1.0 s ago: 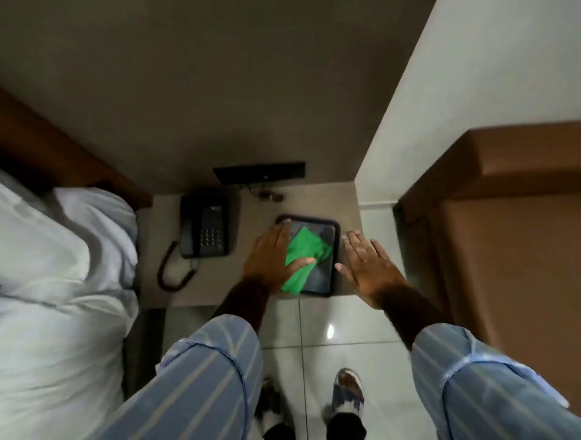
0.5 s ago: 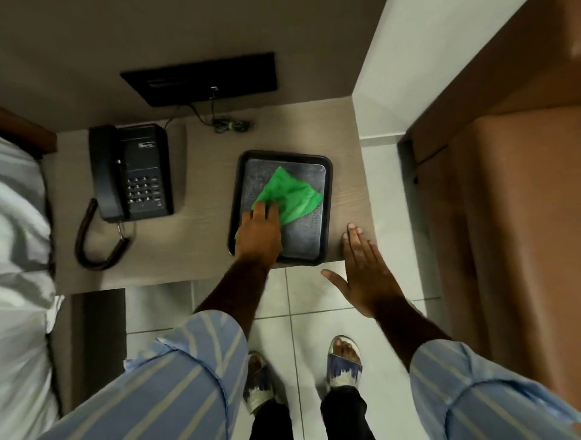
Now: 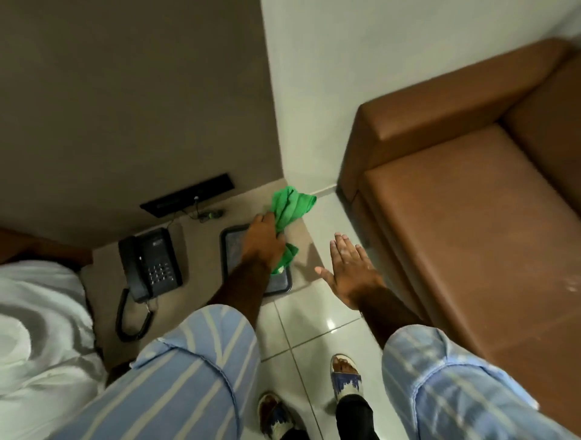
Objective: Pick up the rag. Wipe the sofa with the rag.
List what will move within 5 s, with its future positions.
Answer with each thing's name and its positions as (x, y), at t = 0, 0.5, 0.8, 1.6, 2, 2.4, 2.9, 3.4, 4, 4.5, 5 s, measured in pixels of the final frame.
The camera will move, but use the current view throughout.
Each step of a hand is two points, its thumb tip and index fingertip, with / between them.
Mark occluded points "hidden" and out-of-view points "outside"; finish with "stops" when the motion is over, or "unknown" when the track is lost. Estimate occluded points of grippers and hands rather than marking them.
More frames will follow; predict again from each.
green cloth rag: (288, 218) (575, 217) outside outside outside outside outside outside outside outside (561, 358)
left hand: (280, 234)/(272, 223) (554, 237)/(543, 212) outside outside outside outside outside outside outside outside (561, 360)/(561, 361)
right hand: (318, 264)/(334, 238) (557, 297)/(579, 268) outside outside outside outside outside outside outside outside outside

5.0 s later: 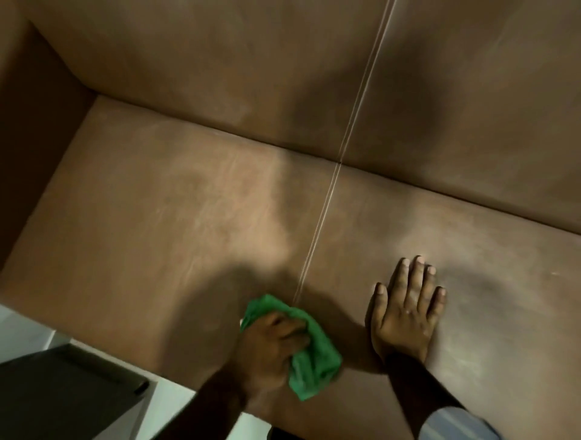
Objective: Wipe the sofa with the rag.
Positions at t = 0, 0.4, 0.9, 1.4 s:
green cloth rag: (298, 343) (241, 192) (206, 263) outside
left hand: (290, 356)/(302, 345) (246, 211)/(243, 190) (196, 292)/(194, 262) outside
right hand: (386, 287)/(415, 264) (385, 284)/(415, 259) (282, 276)/(308, 243) outside

